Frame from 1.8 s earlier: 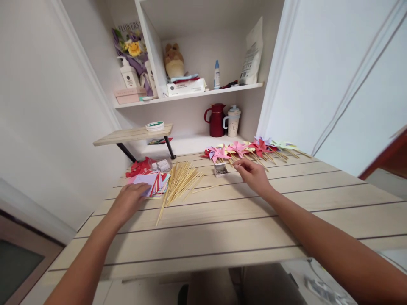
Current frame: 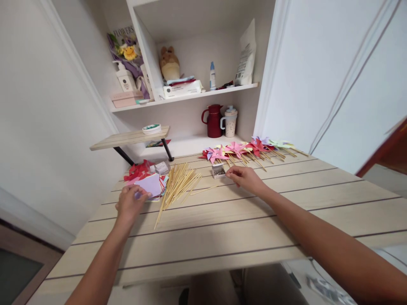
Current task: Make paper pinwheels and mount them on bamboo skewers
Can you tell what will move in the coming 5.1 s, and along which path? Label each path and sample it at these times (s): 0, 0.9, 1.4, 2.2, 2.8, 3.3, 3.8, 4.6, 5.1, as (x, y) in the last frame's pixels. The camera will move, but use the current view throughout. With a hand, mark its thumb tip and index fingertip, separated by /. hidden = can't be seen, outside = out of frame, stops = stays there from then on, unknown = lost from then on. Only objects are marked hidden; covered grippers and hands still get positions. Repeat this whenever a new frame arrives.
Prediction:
lavender paper square: (146, 186) (138, 181) (200, 162) (219, 178) (222, 179) (224, 179) (224, 178) (222, 174) (229, 176)
left hand: (147, 191)/(144, 195) (132, 181)/(134, 183) (194, 176)/(197, 174) (189, 169)/(187, 164) (210, 175)/(216, 175) (217, 181)/(217, 187) (216, 180)/(214, 189) (193, 170)/(216, 184) (194, 171)/(217, 182)
right hand: (227, 175)/(228, 179) (227, 173)/(227, 178) (225, 171)/(215, 173) (224, 179)/(225, 171) (227, 180)/(225, 171) (229, 175)/(228, 161) (231, 170)/(228, 161) (231, 171)/(230, 162) (235, 165)/(233, 163)

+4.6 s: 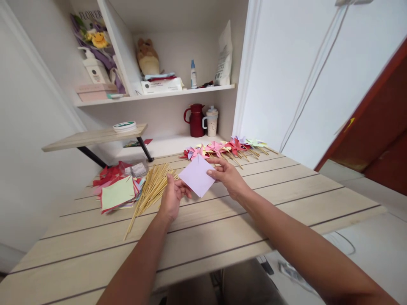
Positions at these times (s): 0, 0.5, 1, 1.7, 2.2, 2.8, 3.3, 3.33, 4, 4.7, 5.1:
lavender paper square: (198, 175) (205, 177) (207, 197) (173, 173) (181, 177) (184, 179) (184, 178) (184, 178) (185, 176) (190, 174) (191, 172)
left hand: (168, 172)/(193, 186) (169, 173)/(194, 183) (205, 195)/(208, 189) (173, 171)/(170, 165) (180, 175)/(179, 169) (178, 173)/(181, 170) (181, 174)/(182, 169) (181, 174)/(182, 168) (181, 174)/(183, 168) (198, 182)/(199, 175) (197, 180)/(199, 177)
right hand: (207, 172)/(207, 162) (211, 165)/(210, 164) (205, 183)/(201, 178) (199, 186)/(192, 171) (193, 192)/(190, 190) (194, 190)/(191, 188) (196, 185)/(195, 184) (197, 185)/(194, 183) (195, 186)/(194, 187) (198, 180)/(201, 185) (198, 181)/(202, 185)

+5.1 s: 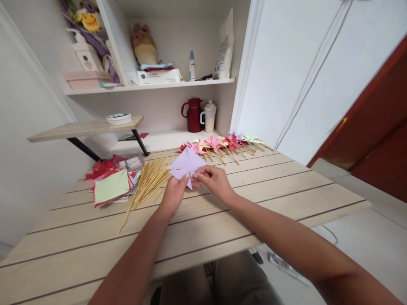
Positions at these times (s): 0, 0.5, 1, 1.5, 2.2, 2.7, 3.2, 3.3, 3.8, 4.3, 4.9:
lavender paper square: (188, 166) (188, 164) (187, 168) (187, 167) (187, 168) (181, 166) (189, 169) (190, 170) (196, 175) (200, 180) (201, 181)
left hand: (193, 174)/(195, 172) (195, 175)/(195, 175) (192, 173)/(193, 169) (191, 173)/(192, 170) (193, 175)/(192, 173) (186, 170)/(183, 169) (192, 175)/(193, 180) (192, 175)/(193, 179) (198, 180)/(198, 191) (201, 183)/(199, 196) (202, 184)/(200, 197)
right hand: (194, 175)/(198, 180) (194, 175)/(198, 180) (193, 175)/(197, 180) (194, 175)/(199, 180) (193, 176)/(199, 181) (205, 161)/(204, 160) (202, 165)/(207, 145) (201, 165)/(206, 145) stops

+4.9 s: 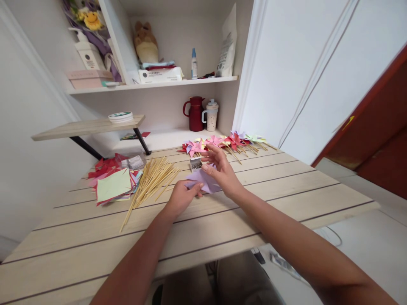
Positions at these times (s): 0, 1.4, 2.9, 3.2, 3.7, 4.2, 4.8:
lavender paper square: (203, 180) (199, 172) (199, 175) (199, 175) (203, 159) (195, 164) (197, 165)
left hand: (204, 184)/(202, 196) (199, 178)/(199, 189) (202, 181)/(200, 194) (202, 180)/(200, 194) (191, 170)/(190, 165) (198, 174)/(195, 165) (197, 174)/(196, 172)
right hand: (203, 167)/(206, 146) (201, 177)/(202, 176) (202, 179)/(202, 179) (201, 180)/(202, 179) (204, 164)/(203, 160) (196, 170)/(198, 168) (197, 169)/(197, 167)

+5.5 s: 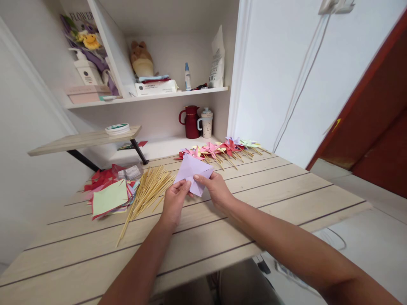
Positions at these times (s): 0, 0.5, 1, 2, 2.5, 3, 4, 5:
lavender paper square: (193, 174) (192, 173) (191, 174) (193, 178) (192, 179) (194, 181) (198, 184) (197, 183)
left hand: (192, 182)/(193, 185) (194, 182)/(191, 177) (191, 181)/(188, 179) (192, 183)/(189, 183) (192, 183)/(189, 183) (193, 185)/(191, 184) (196, 188)/(196, 188) (196, 188)/(195, 188)
right hand: (194, 177)/(195, 177) (194, 178)/(193, 174) (192, 179)/(193, 175) (197, 174)/(200, 164) (198, 173)/(200, 163) (197, 173)/(197, 168) (199, 174)/(203, 174) (199, 175)/(198, 165)

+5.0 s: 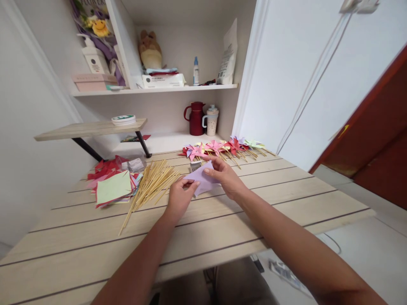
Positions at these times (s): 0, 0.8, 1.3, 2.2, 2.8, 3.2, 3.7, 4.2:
lavender paper square: (202, 179) (197, 176) (199, 177) (203, 172) (200, 176) (200, 177) (181, 167) (182, 169)
left hand: (200, 183)/(198, 184) (194, 178)/(195, 182) (195, 178)/(195, 183) (198, 178)/(198, 179) (198, 177)/(197, 176) (197, 177)/(196, 177) (178, 168)/(175, 171) (180, 169)/(179, 172)
right hand: (204, 171)/(203, 160) (200, 181)/(198, 176) (198, 182)/(196, 175) (202, 173)/(202, 172) (199, 176)/(198, 173) (198, 176)/(198, 174) (197, 184)/(201, 156) (193, 187)/(189, 179)

